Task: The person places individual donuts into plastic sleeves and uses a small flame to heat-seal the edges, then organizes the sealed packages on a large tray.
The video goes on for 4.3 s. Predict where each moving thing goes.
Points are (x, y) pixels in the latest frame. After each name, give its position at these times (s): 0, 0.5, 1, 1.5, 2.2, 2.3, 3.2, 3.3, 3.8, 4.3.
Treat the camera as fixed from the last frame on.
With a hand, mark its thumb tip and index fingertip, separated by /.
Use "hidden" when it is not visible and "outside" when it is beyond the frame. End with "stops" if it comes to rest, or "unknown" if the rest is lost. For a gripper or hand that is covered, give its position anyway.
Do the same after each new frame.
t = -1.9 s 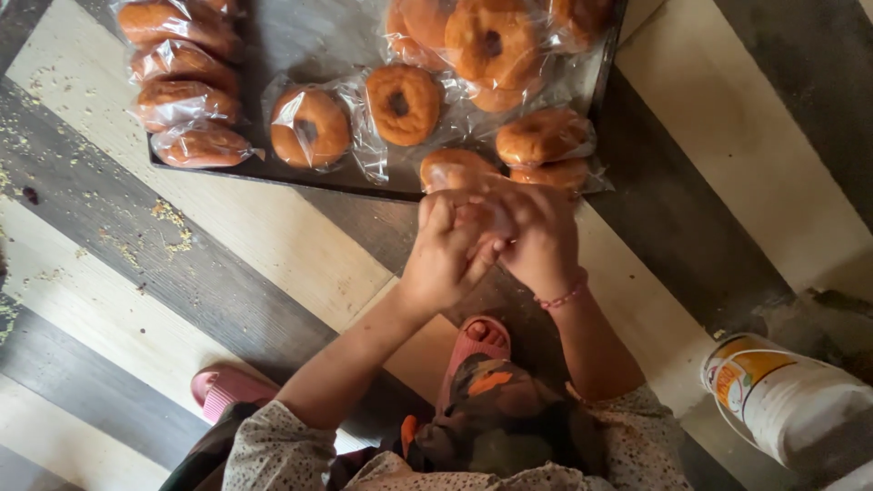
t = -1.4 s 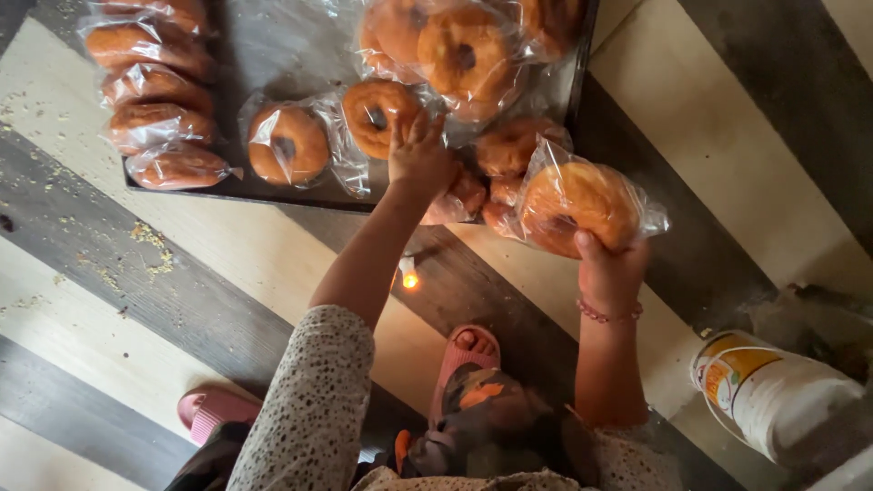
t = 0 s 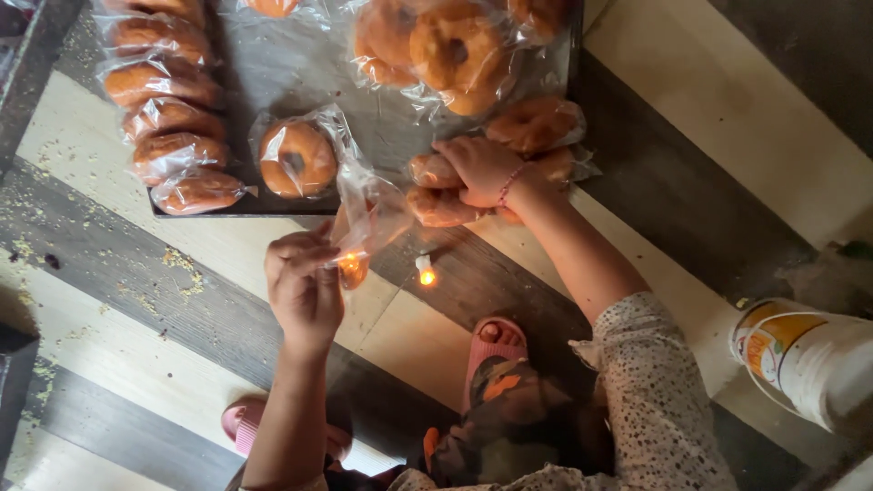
donut in clear plastic sleeve: (355, 252) (418, 253) (430, 296) (450, 352) (441, 320) (467, 315) (437, 346) (435, 348) (441, 333) (444, 317)
left hand: (334, 250)/(335, 251) (366, 268)/(363, 270) (421, 347)/(405, 288) (465, 407)/(465, 398) (444, 319)/(439, 301) (452, 338)/(462, 328) outside outside outside (445, 322)/(449, 319)
right hand: (458, 189)/(435, 144) (454, 213)/(430, 167) (469, 313)/(468, 310) (458, 346)/(453, 328) (460, 355)/(448, 344) (460, 352)/(449, 339) (463, 364)/(446, 353) (460, 365)/(444, 355) (466, 353)/(449, 342) (464, 311)/(458, 303)

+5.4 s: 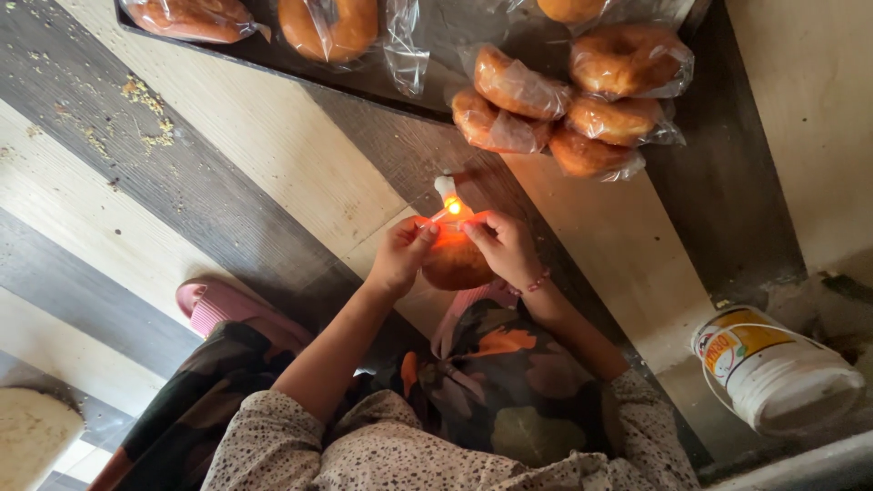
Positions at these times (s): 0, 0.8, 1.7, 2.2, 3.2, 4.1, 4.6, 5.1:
donut in clear plastic sleeve: (457, 256) (483, 270) (495, 225) (573, 19) (563, 25) stops
donut in clear plastic sleeve: outside outside outside outside outside outside (541, 210) (496, 275)
left hand: (433, 227)/(439, 232) (462, 270)/(471, 265) (497, 293)/(485, 302) (460, 257)/(446, 239) (458, 184)/(458, 160) outside (524, 242)/(520, 229) (486, 301)/(480, 295)
right hand: (467, 227)/(467, 227) (499, 261)/(511, 262) (535, 240)/(531, 183) (548, 67)/(548, 24) (563, 40)/(579, 32) (555, 52)/(568, 37) (541, 223)/(542, 197) (555, 265)/(531, 275)

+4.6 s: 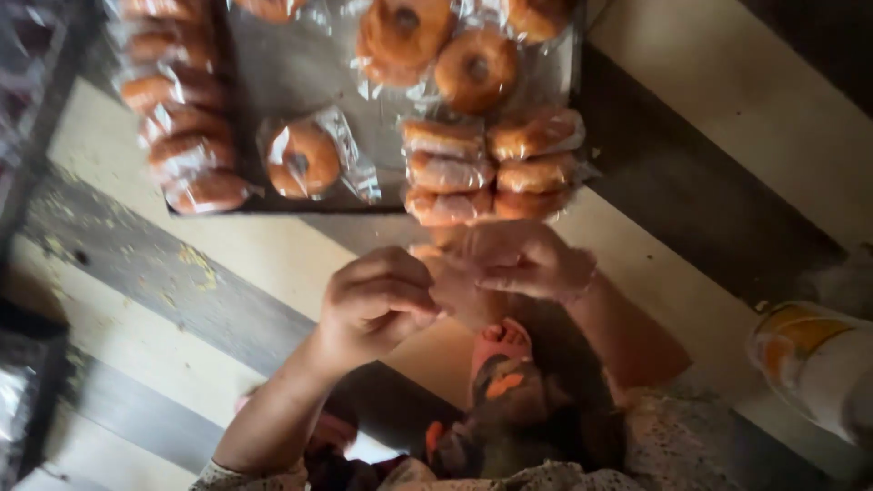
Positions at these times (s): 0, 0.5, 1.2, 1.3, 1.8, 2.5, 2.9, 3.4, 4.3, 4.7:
donut in clear plastic sleeve: (461, 280) (460, 336) (441, 304) (440, 307) (446, 324) (436, 317) (458, 324) (458, 322) (453, 314) (455, 266)
left hand: (441, 312)/(427, 305) (465, 358)/(461, 352) (451, 343)/(451, 334) (455, 347)/(457, 342) (467, 344)/(470, 331) (459, 314)/(464, 313) (451, 294)/(458, 297) (444, 290)/(453, 294) (463, 319)/(472, 323) (484, 309)/(471, 316)
right hand: (475, 286)/(472, 264) (513, 314)/(503, 325) (509, 299)/(502, 300) (510, 294)/(500, 296) (475, 348)/(471, 330) (463, 313)/(463, 304) (467, 289)/(470, 288) (468, 277)/(469, 278) (485, 316)/(495, 313) (490, 267)/(509, 234)

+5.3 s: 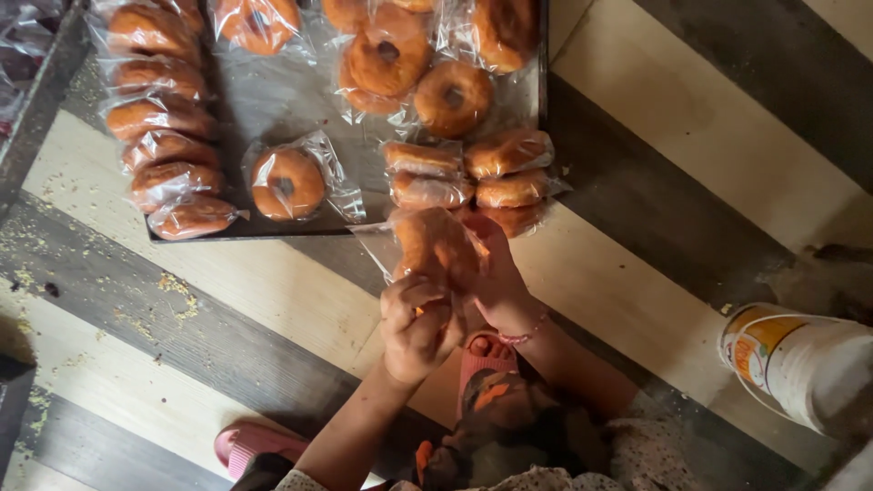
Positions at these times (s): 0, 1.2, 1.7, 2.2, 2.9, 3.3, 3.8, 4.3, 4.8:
donut in clear plastic sleeve: (435, 248) (479, 129) (487, 125) stops
donut in clear plastic sleeve: (387, 53) (387, 53) (387, 53) (420, 106) (361, 435) (441, 399) (435, 332) (444, 343) (455, 335)
right hand: (452, 272)/(460, 220) (483, 143)/(488, 124) (449, 70)/(479, 24) (400, 162)/(409, 100) (361, 451)/(323, 433) (424, 377)/(406, 351) (467, 362)/(473, 351) (449, 352)/(449, 341) (464, 316)/(473, 305)

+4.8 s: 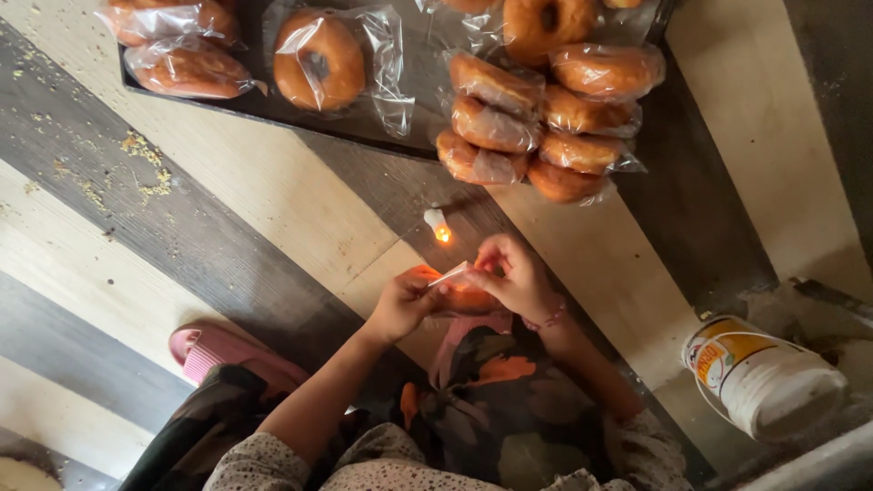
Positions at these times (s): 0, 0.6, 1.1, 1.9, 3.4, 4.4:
donut in clear plastic sleeve: (454, 289) (452, 285) (451, 284) (451, 284) (449, 197) (347, 51)
donut in clear plastic sleeve: (548, 22) (548, 22) (548, 22) (548, 22) (548, 22) outside
left hand: (443, 289)/(449, 297) (428, 262)/(438, 268) (425, 257)/(435, 270) (423, 259)/(434, 271) (469, 267)/(466, 263) (362, 141)/(364, 111)
right hand: (468, 272)/(480, 262) (454, 258)/(457, 261) (454, 252)/(456, 257) (454, 253)/(455, 260) (463, 213)/(492, 173) outside

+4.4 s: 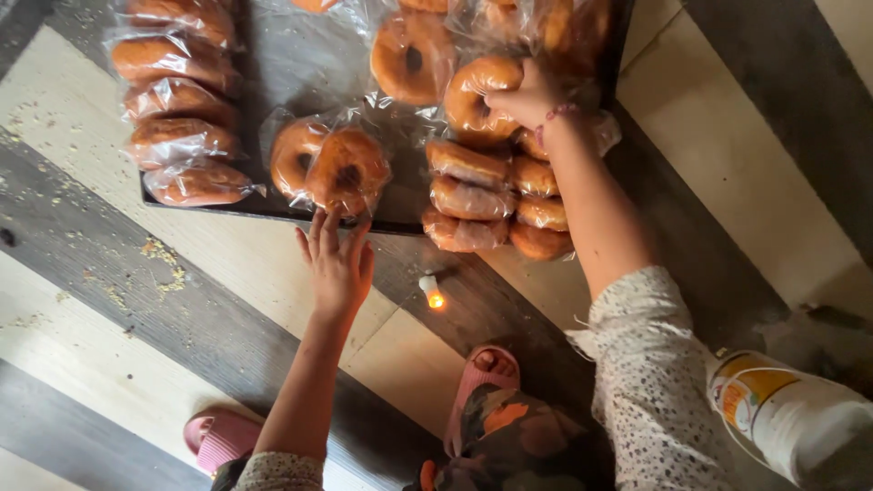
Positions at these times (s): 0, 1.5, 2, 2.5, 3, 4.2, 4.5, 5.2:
donut in clear plastic sleeve: (348, 173) (358, 198) stops
donut in clear plastic sleeve: (484, 101) (471, 338) (502, 394) (494, 406) (488, 401) (454, 382) (462, 379) (469, 373)
left hand: (367, 245)/(367, 221) (410, 357)/(387, 298) (447, 420)/(450, 356) (477, 442)/(471, 434) (493, 484)/(502, 467) (463, 390)/(461, 374) (454, 372)/(461, 377) (441, 346)/(452, 348)
right hand: (488, 100)/(510, 64) (507, 386)/(523, 373) (547, 465)/(542, 460) (530, 389)/(521, 367) (483, 383)/(480, 375) (464, 394)/(457, 383) (468, 355)/(471, 346) (469, 339)/(470, 335)

